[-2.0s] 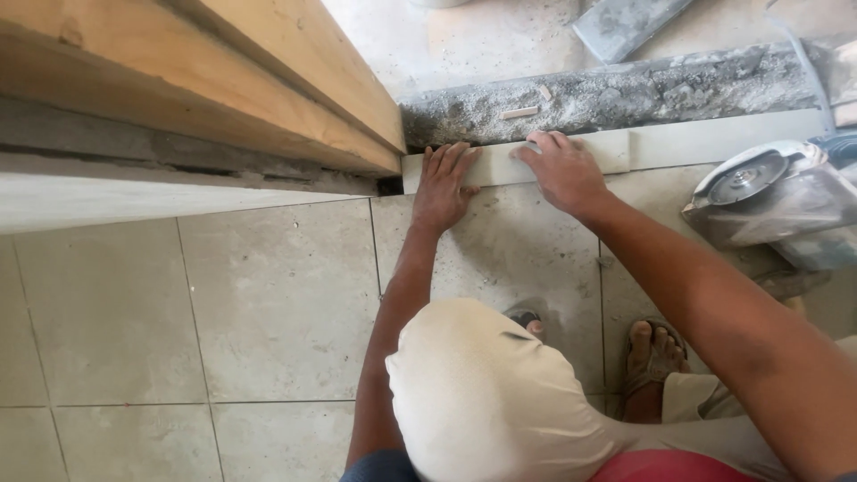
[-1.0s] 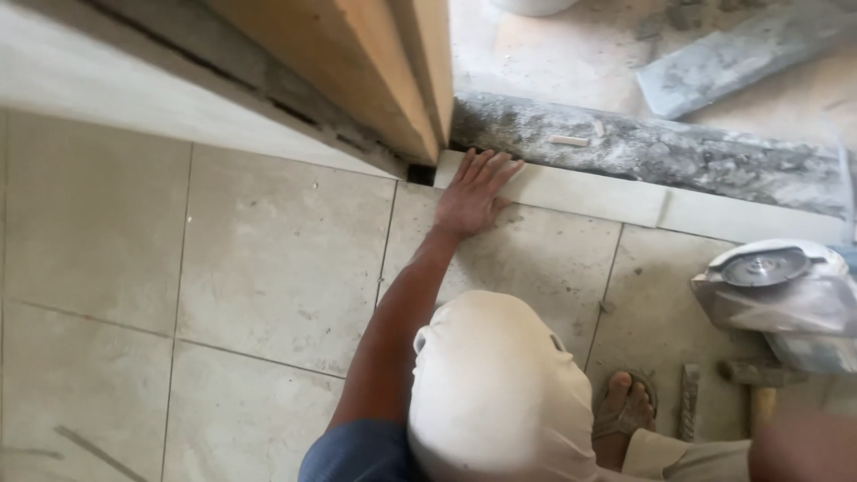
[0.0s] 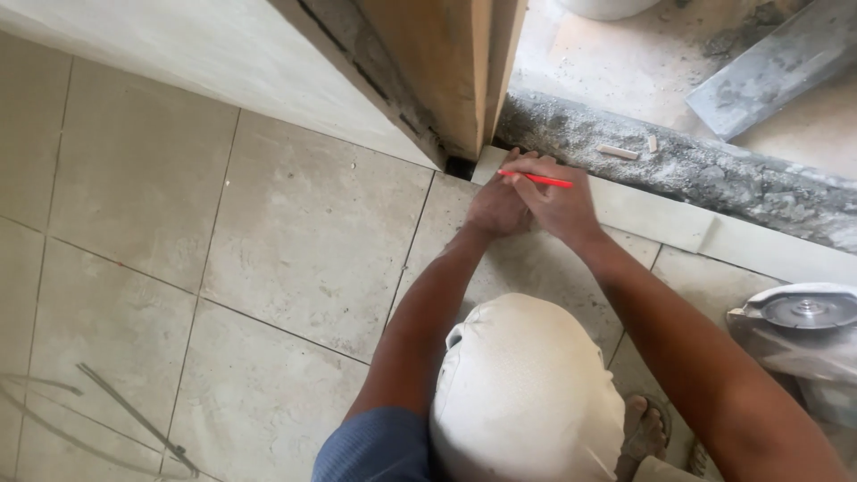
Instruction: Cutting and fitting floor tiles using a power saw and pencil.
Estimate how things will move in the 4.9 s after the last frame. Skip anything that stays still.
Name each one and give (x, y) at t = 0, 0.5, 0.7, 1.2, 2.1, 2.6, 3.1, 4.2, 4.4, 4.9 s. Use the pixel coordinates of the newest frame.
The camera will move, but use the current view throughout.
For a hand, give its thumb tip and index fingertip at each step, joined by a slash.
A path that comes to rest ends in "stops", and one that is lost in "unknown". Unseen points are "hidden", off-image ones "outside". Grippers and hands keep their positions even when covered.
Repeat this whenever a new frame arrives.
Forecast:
narrow beige tile strip: (593, 199) (594, 202) (594, 203) (594, 203) (592, 195) (604, 196) (603, 194) (616, 200) (615, 204) (569, 218)
red pencil: (536, 178) (505, 162) (503, 162) (502, 160) (619, 199) (630, 198) (632, 194) (644, 193) (645, 201) (598, 220)
left hand: (546, 205)/(550, 170) (535, 203)/(532, 184) (533, 203)/(529, 189) (534, 203)/(528, 192) (549, 201)/(567, 174) (535, 191)/(575, 179) (536, 190)/(575, 177) (569, 223)/(568, 159) (572, 225)/(566, 165) (533, 239)/(532, 176)
right hand: (517, 175)/(512, 168) (491, 163)/(486, 160) (491, 165)/(488, 160) (489, 162)/(483, 157) (615, 226)/(627, 173) (622, 231)/(637, 176) (626, 227)/(639, 174) (634, 235)/(646, 182) (639, 236)/(655, 183) (596, 252)/(608, 201)

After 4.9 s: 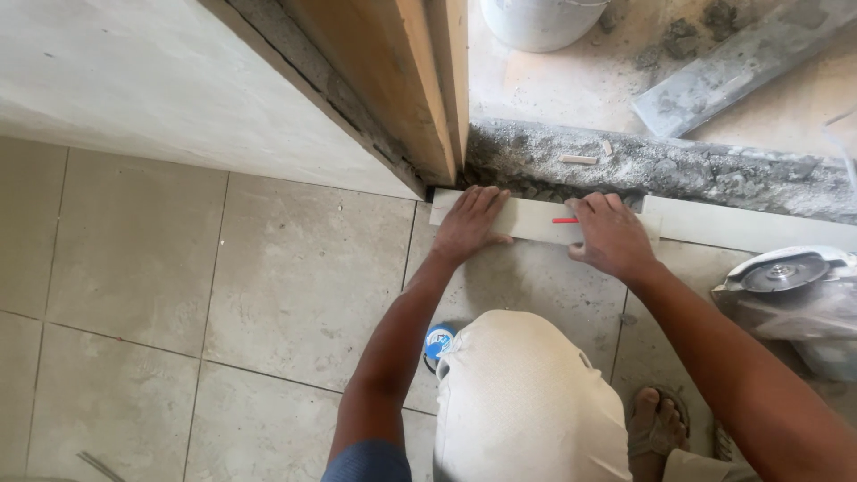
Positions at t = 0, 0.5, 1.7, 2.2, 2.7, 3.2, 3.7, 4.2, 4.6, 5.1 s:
narrow beige tile strip: (544, 222) (533, 218) (516, 224) (511, 222) (499, 226) (506, 223) (514, 233) (519, 228) stops
red pencil: (570, 221) (558, 217) (541, 221) (535, 221) (525, 221) (534, 220) (497, 192) (463, 193) (464, 195) (494, 174)
left hand: (514, 246)/(504, 188) (503, 242)/(498, 188) (487, 248)/(482, 193) (502, 252)/(488, 189) (500, 253)/(487, 199) (512, 247)/(496, 193) (510, 254)/(494, 202) (497, 233)/(489, 210) (502, 232)/(491, 212) (515, 245)/(493, 199)
right hand: (573, 251)/(577, 202) (561, 249)/(565, 198) (543, 256)/(549, 203) (535, 259)/(539, 207) (526, 255)/(531, 206) (535, 257)/(541, 205) (505, 175)/(490, 191) (452, 196)/(448, 190) (454, 198)/(450, 191) (491, 162)/(479, 193)

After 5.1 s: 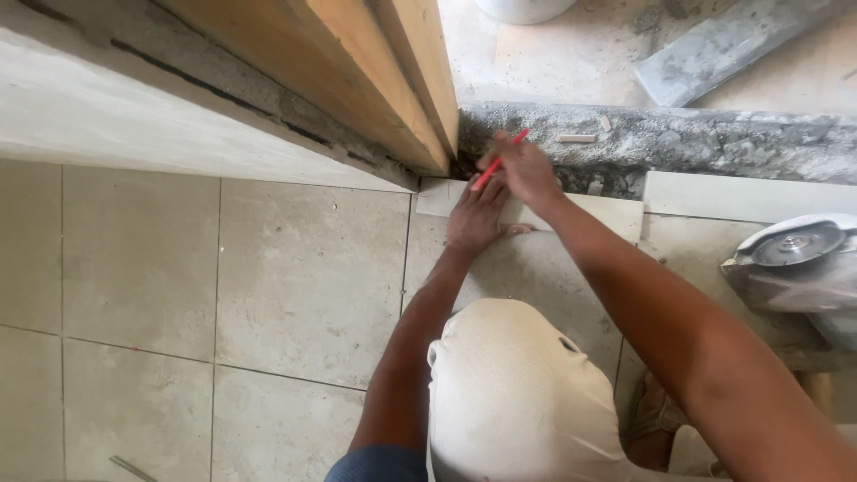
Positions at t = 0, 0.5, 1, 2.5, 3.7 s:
narrow beige tile strip: (529, 210) (548, 241) (634, 179) (680, 346) (691, 345)
red pencil: (499, 159) (568, 217) (716, 187) outside outside
left hand: (525, 229)/(501, 184) (546, 270)/(534, 204) (543, 223)/(485, 121) (674, 367)/(677, 339) (689, 368)/(675, 338)
right hand: (496, 148)/(485, 179) (555, 231)/(569, 218) (640, 218)/(626, 228) outside (848, 134)/(844, 119)

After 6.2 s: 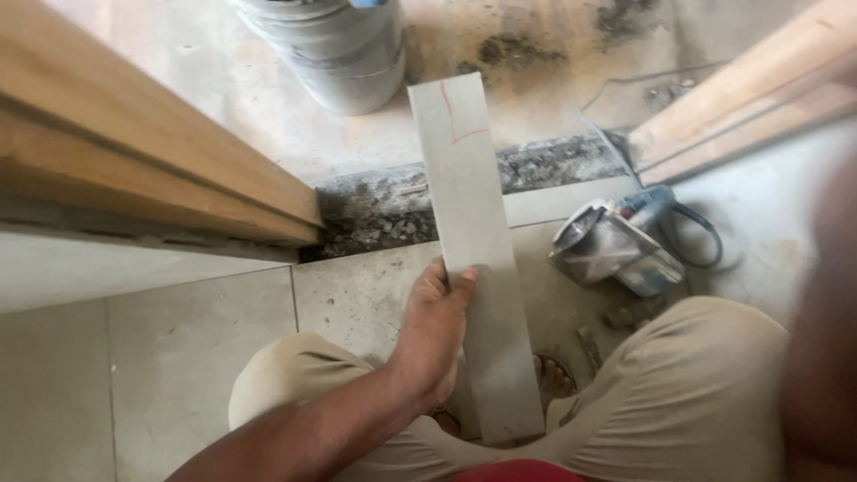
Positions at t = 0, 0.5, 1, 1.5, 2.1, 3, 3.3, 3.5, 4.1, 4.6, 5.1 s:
narrow beige tile strip: (477, 254) (496, 296) (494, 290) (500, 296) (503, 315) stops
blue and silver power saw: (616, 244) (620, 261) (618, 269) (607, 271) (657, 119) (611, 152) stops
left hand: (474, 274)/(487, 263) (491, 252)/(489, 254) (496, 244)/(493, 247) (515, 258)/(500, 254) (521, 279)/(511, 282) (520, 283)/(505, 286) (522, 284)/(505, 287) (521, 282)/(507, 286) (526, 285)/(508, 290) stops
right hand: (663, 73)/(651, 64) (630, 210)/(640, 212) (630, 233)/(630, 239) (607, 222)/(605, 239) (695, 127)/(686, 103) (654, 145)/(653, 130) (652, 148)/(651, 134) stops

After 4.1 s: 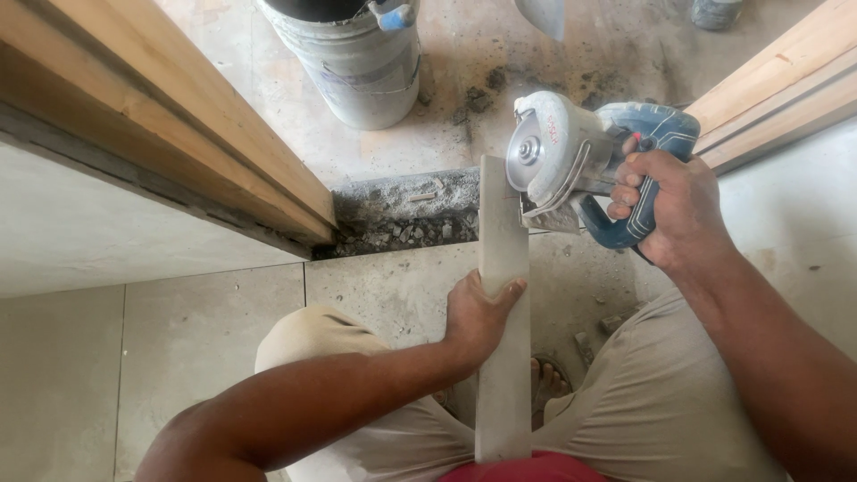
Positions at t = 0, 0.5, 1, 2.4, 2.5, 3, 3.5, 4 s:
right hand: (632, 159)/(629, 146) (634, 159)/(633, 147) (633, 158)/(631, 146) (630, 176)/(625, 163) (630, 173)/(625, 160) (629, 167)/(626, 156) (631, 160)/(631, 148) (628, 169)/(626, 157)

